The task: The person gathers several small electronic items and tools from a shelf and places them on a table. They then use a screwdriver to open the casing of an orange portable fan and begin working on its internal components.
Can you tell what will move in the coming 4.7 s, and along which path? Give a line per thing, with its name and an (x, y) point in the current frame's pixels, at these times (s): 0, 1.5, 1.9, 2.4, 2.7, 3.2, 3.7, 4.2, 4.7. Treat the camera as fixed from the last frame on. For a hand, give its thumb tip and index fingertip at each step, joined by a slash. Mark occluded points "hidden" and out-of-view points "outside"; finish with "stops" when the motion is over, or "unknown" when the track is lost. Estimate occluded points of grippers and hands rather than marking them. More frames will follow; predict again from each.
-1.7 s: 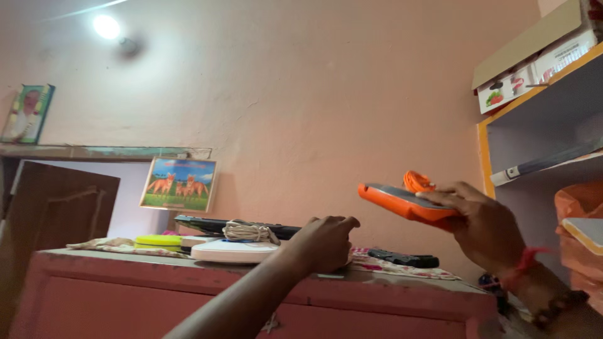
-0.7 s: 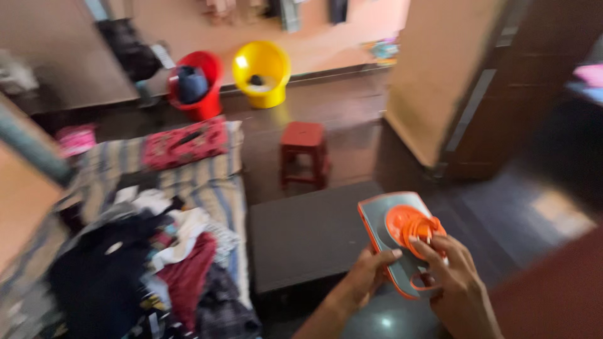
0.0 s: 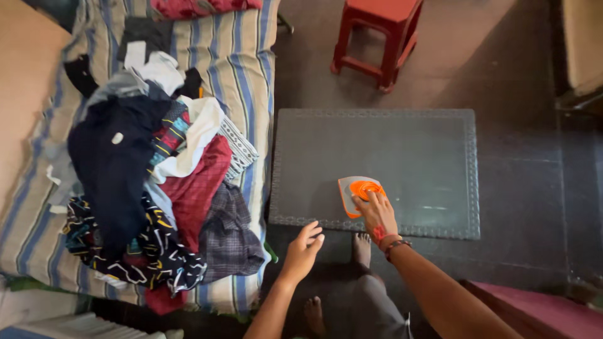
orange and gray extension reel: (361, 195) hidden hidden hidden hidden hidden hidden (358, 154) (358, 154)
beige extension reel with black cord: hidden hidden hidden hidden hidden hidden hidden (415, 233) (328, 167)

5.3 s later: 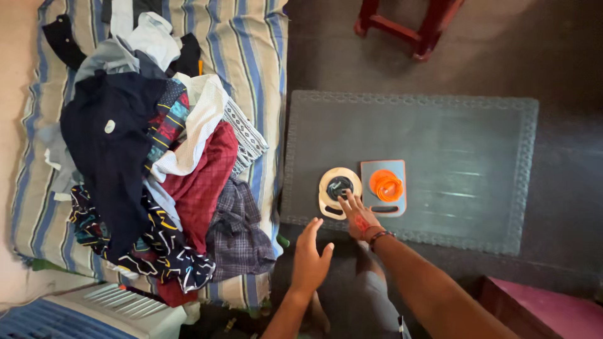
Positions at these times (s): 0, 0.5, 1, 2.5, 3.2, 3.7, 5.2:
left hand: (330, 245)/(318, 220) outside/(440, 293) unknown
right hand: (355, 223)/(340, 198) outside/(525, 296) unknown

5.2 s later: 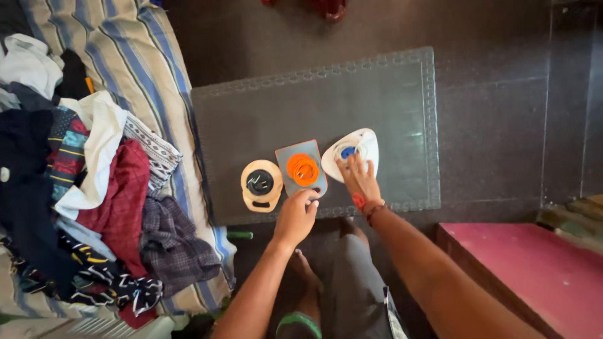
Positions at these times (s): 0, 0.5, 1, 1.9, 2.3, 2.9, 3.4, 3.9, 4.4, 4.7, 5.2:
white and blue extension reel: (351, 155) (332, 96) stops
left hand: (316, 205)/(317, 197) (373, 214)/(382, 183) unknown
right hand: (352, 177)/(341, 160) (383, 206)/(390, 167) unknown

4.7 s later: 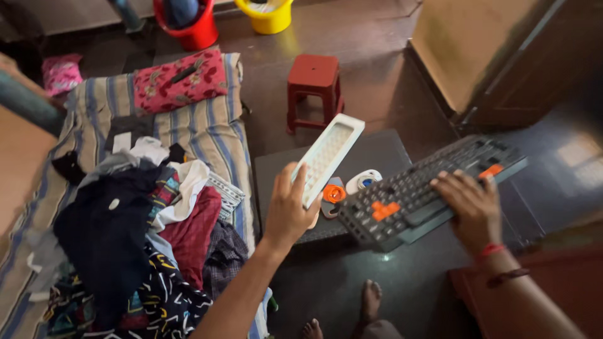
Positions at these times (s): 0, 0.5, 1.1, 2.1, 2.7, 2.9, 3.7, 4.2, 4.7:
black keyboard with orange keys: (429, 191) (384, 187) (373, 186) (370, 166) (370, 166) (370, 166) hidden hidden hidden
white rectangular LED lamp: (327, 158) (315, 164) (330, 164) (336, 165) (331, 146) (331, 146) hidden hidden hidden
left hand: (322, 196)/(305, 164) (307, 205)/(298, 181) (321, 208)/(313, 187) (320, 188)/(326, 166) (322, 185)/(321, 161) (335, 189)/(334, 165) outside outside outside
right hand: (461, 202)/(438, 181) (406, 202)/(385, 192) (394, 201)/(371, 198) (357, 181)/(357, 188) (379, 194)/(386, 187) (387, 200)/(400, 189) outside outside outside

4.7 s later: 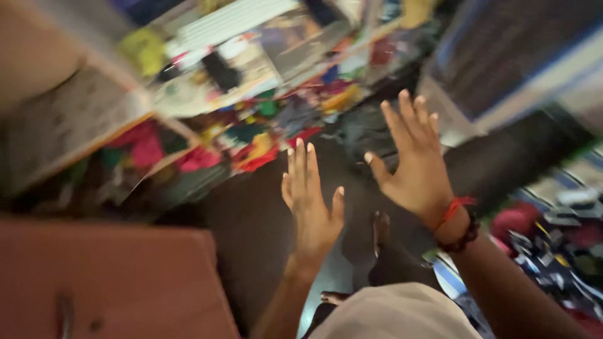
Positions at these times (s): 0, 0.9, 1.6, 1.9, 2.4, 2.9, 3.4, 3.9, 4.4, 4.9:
left hand: (341, 187)/(307, 147) (503, 9)/outside outside outside outside outside outside outside outside outside
right hand: (369, 158)/(384, 104) outside outside outside outside outside outside outside outside outside

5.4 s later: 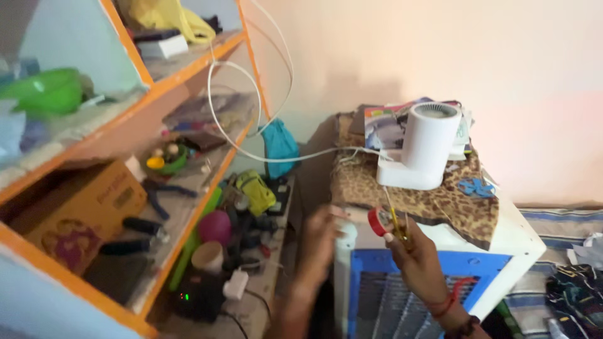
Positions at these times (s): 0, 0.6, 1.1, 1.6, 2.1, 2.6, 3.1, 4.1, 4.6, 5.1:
pair of yellow screwdrivers: (398, 225) outside outside hidden hidden hidden hidden hidden hidden hidden
red tape roll: (379, 221) outside hidden hidden hidden hidden hidden hidden hidden hidden
left hand: (335, 213)/(343, 214) outside outside unknown
right hand: (389, 239)/(388, 238) outside outside unknown

